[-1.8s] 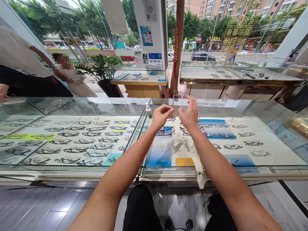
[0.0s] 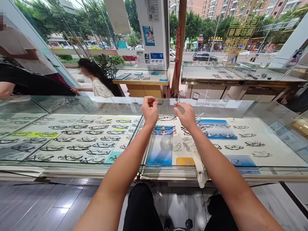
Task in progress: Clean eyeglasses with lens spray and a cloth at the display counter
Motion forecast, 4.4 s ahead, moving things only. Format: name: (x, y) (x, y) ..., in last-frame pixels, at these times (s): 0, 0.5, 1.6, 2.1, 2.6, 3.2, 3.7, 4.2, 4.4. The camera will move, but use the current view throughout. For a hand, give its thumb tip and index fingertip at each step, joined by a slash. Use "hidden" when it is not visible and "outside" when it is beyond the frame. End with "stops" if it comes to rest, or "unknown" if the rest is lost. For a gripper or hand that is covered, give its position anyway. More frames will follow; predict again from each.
thin metal-framed eyeglasses: (175, 105) (178, 103) (175, 106) (172, 108) (181, 103) stops
small lens spray bottle: (149, 107) (148, 106) (162, 109) (165, 109) (172, 112) (158, 108) (151, 106) (141, 109) (141, 108)
left hand: (156, 101)/(155, 100) (149, 105)/(142, 99) (156, 94)/(164, 111) (166, 100)/(167, 112) (175, 108)/(170, 117) unknown
right hand: (175, 108)/(173, 105) (177, 107)/(175, 105) (175, 106)/(173, 111) (170, 109)/(171, 116) (177, 103)/(175, 107) (182, 100)/(179, 103) stops

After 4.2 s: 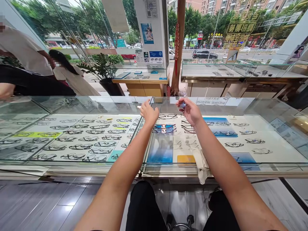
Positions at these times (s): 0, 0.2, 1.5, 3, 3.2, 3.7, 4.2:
thin metal-framed eyeglasses: (182, 101) (181, 100) (182, 101) (189, 91) (192, 88) (190, 97) (176, 107)
small lens spray bottle: (141, 108) (140, 107) (151, 104) stops
beige cleaning cloth: (201, 166) (201, 166) (201, 166) (199, 160) (198, 153) (176, 112) (171, 113)
left hand: (156, 109)/(150, 102) (154, 109)/(154, 106) (154, 109)/(150, 103) (203, 154)/(199, 149) (201, 138)/(196, 135) (173, 98)/(172, 103) (176, 98)/(175, 107)
right hand: (182, 98)/(180, 101) (182, 98)/(180, 101) (183, 98)/(181, 101) (190, 88)/(185, 95) (193, 84)/(187, 92) (191, 94)/(188, 99) (177, 107)/(175, 113)

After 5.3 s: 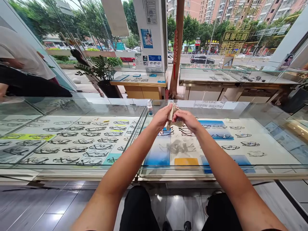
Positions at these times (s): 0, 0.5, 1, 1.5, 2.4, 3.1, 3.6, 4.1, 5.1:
beige cleaning cloth: (171, 115) (172, 115) (172, 113) (172, 112) (175, 108) (174, 112) (174, 108) stops
left hand: (174, 101)/(176, 112) (175, 102)/(176, 111) (179, 106)/(175, 114) (178, 109)/(174, 112) (180, 110)/(176, 109) (175, 105)/(175, 109) (180, 112)/(177, 106) (181, 110)/(177, 114) (169, 98)/(174, 106)
right hand: (174, 113)/(174, 120) (173, 114)/(174, 120) (176, 111)/(176, 117) (176, 111)/(176, 118) (175, 112)/(176, 119) (176, 114)/(177, 121) (178, 111)/(178, 118) (177, 112)/(178, 119) (186, 103)/(183, 107)

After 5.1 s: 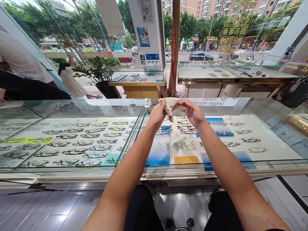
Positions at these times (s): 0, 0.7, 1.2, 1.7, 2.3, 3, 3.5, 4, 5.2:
thin metal-framed eyeglasses: (177, 107) (178, 103) (177, 101) (177, 101) (180, 100) (178, 99) (177, 99) stops
beige cleaning cloth: (172, 108) (177, 115) (177, 116) (177, 116) (179, 114) (177, 118) (175, 115) (175, 116) (179, 117)
left hand: (166, 96)/(171, 104) (174, 104)/(173, 117) (178, 108)/(176, 119) (183, 115)/(177, 119) (185, 113)/(181, 115) (183, 109)/(179, 113) (180, 107)/(177, 113) (175, 103)/(173, 113) (182, 110)/(180, 111)
right hand: (183, 101)/(180, 105) (180, 102)/(177, 104) (177, 104)/(173, 106) (178, 103)/(175, 106) (180, 101)/(177, 103) (181, 100)/(173, 103) (179, 101)/(170, 105) (174, 111)/(169, 104) (180, 106)/(174, 102)

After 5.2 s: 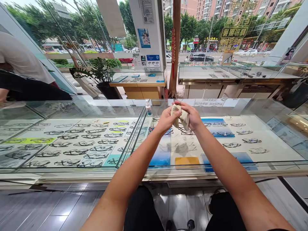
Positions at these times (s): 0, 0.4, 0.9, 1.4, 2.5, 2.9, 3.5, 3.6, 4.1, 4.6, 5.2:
thin metal-framed eyeglasses: (177, 102) (176, 102) (179, 102) (178, 103) (184, 105) (187, 101) (195, 100) (197, 99) (205, 99) (193, 100) (176, 104)
beige cleaning cloth: (180, 117) (178, 120) (182, 118) (181, 120) (175, 113) (176, 108) (184, 113) (186, 113) (188, 147) (188, 154) (188, 154)
left hand: (183, 111)/(181, 111) (177, 104)/(177, 111) (186, 114)/(184, 111) (179, 107)/(180, 112) (166, 98)/(172, 106) (171, 99)/(176, 104) (189, 114)/(191, 119) (190, 115)/(193, 116) (199, 135)/(199, 140) (191, 130)/(188, 132) (180, 109)/(172, 95)
right hand: (181, 106)/(175, 103) (179, 104)/(172, 106) (182, 103)/(180, 105) (179, 106)/(182, 108) (184, 101)/(186, 103) (181, 102)/(182, 105) (189, 100)/(188, 104) (192, 98)/(191, 103) (202, 93)/(200, 97) (191, 96)/(191, 99) (180, 105)/(181, 109)

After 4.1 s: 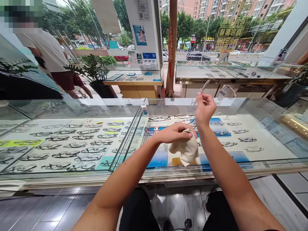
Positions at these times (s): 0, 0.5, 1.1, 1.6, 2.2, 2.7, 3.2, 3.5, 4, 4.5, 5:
thin metal-framed eyeglasses: (202, 98) (190, 99) (172, 103) (172, 104) (171, 101) (171, 98) (170, 97) (171, 97) stops
beige cleaning cloth: (185, 148) (185, 156) stops
left hand: (196, 136)/(196, 141) (188, 131)/(185, 132) (177, 109)/(168, 95) (175, 107)/(167, 98) (169, 102)/(157, 96) (168, 102)/(158, 94) (167, 101)/(155, 96) (166, 101)/(156, 96) (165, 100)/(158, 96) (163, 100)/(159, 95) (161, 100)/(159, 94)
right hand: (199, 93)/(197, 96) (188, 95)/(188, 98) (177, 104)/(178, 109) (178, 106)/(179, 103) (177, 105)/(184, 96) (178, 103)/(185, 95) (179, 103)/(186, 94) (180, 103)/(186, 93) (182, 102)/(187, 93) stops

